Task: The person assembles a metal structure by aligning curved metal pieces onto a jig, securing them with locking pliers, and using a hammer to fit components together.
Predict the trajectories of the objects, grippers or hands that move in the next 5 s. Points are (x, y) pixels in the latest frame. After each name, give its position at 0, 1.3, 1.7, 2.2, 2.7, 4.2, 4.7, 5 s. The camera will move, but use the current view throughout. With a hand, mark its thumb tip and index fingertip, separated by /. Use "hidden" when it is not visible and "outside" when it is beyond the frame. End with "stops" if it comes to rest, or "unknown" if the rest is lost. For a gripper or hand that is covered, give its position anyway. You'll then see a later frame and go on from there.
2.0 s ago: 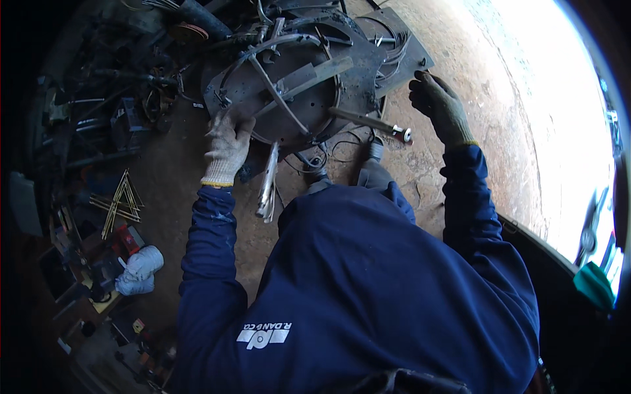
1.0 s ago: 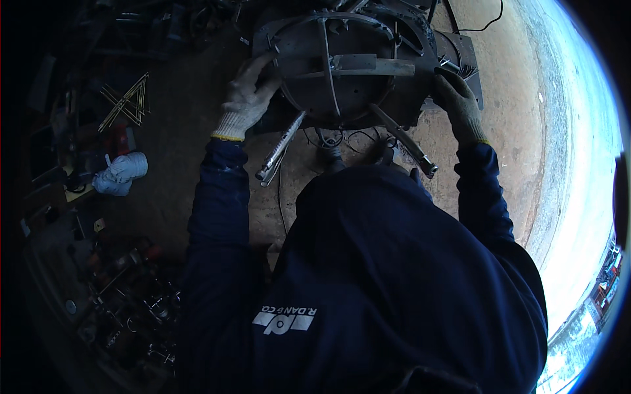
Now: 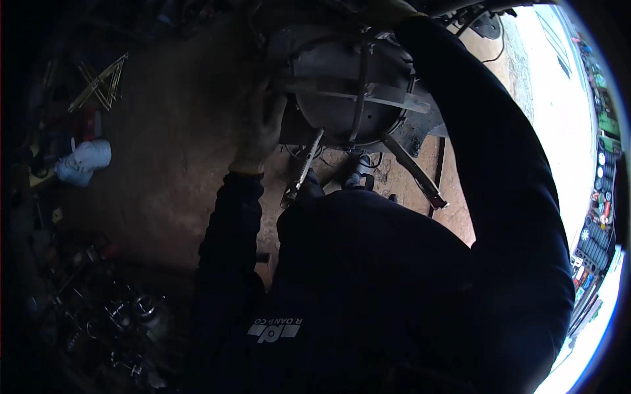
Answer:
metal-handled hammer: hidden (310, 109) (249, 106) (261, 108) (140, 64) (293, 113) (298, 115) (281, 130)
silver locking pliers: (303, 167) (303, 167) (303, 167) (303, 167) (303, 167) (336, 171) (340, 176) (344, 165)
locking pliers with red lever: (415, 172) (415, 172) (415, 172) (415, 172) (415, 172) (409, 177) (351, 144) (359, 144)
left hand: (281, 101)/(268, 81) (299, 155)/(296, 131) (237, 157)/(235, 145) (253, 141)/(240, 135) (182, 120)/(178, 96) (298, 156)/(307, 147) (309, 160)/(320, 146) (293, 172)/(300, 152)
right hand: (352, 8)/(355, 1) (362, 85)/(339, 54) (405, 103)/(409, 77) (397, 105)/(398, 81) (400, 107)/(400, 84) (404, 192)/(387, 175) (331, 166)/(342, 154) (342, 171)/(351, 151)

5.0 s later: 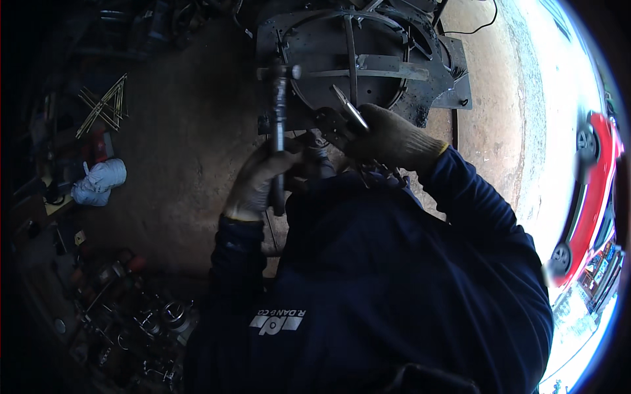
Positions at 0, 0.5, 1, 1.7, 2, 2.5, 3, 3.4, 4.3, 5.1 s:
metal-handled hammer: (279, 116) (269, 19) (299, 9) (284, 18) stops
silver locking pliers: (345, 141) (336, 139) (397, 142) (381, 106) (291, 133) (279, 105) (292, 108) stops
locking pliers with red lever: (359, 118) (361, 131) (424, 152) (399, 125) (375, 149) (420, 133) (413, 117) (383, 118) (397, 124) (405, 146)
left hand: (294, 155)/(302, 136) (250, 42)/(247, 32) (281, 20)/(282, 5) (371, 134)/(373, 99) (312, 124)/(293, 106) (286, 98)/(252, 81) (434, 151)/(418, 121) (368, 86)/(387, 75) (383, 99)/(387, 74) (421, 133)/(425, 138)
right hand: (346, 149)/(354, 128) (355, 162)/(353, 123) (399, 170)/(411, 142) (376, 150)/(389, 116) (371, 173)/(373, 139) (404, 146)/(404, 137) (400, 145)/(398, 108) (449, 146)/(439, 111) (433, 188)/(450, 162) (413, 198)/(438, 131)

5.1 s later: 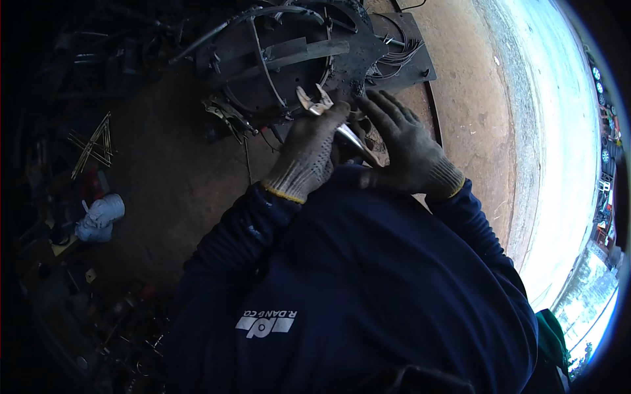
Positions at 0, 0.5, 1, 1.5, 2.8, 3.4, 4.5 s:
locking pliers with red lever: (335, 122) (354, 113) (343, 104) (339, 100) (340, 100) (344, 94) (362, 105)
left hand: (343, 103)/(355, 108) (345, 123)/(353, 128) (336, 100)/(362, 109) (344, 89)/(370, 102) (348, 95)/(365, 101) (393, 135)/(396, 129) (370, 93)/(380, 112)
right hand: (358, 174)/(363, 96) (375, 127)/(356, 137) (362, 124)/(350, 127) (357, 116)/(344, 116) (370, 119)/(377, 114) (363, 88)/(367, 95) (406, 112)/(388, 107)

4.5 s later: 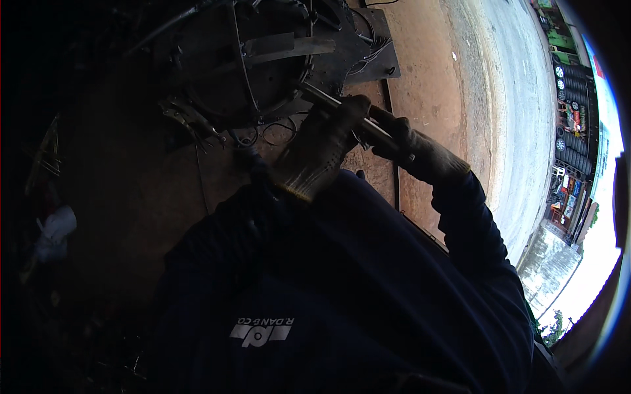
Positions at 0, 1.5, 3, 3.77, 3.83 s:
locking pliers with red lever: (352, 115) (334, 107) stops
left hand: (362, 103)/(363, 120) (337, 85)/(352, 106) (283, 121)/(273, 102) (259, 118)/(264, 104) (257, 119)/(261, 105)
right hand: (398, 127)/(368, 113) (345, 111)/(335, 123) (408, 94)/(386, 86) (373, 146)/(367, 139) (373, 144)/(367, 137)

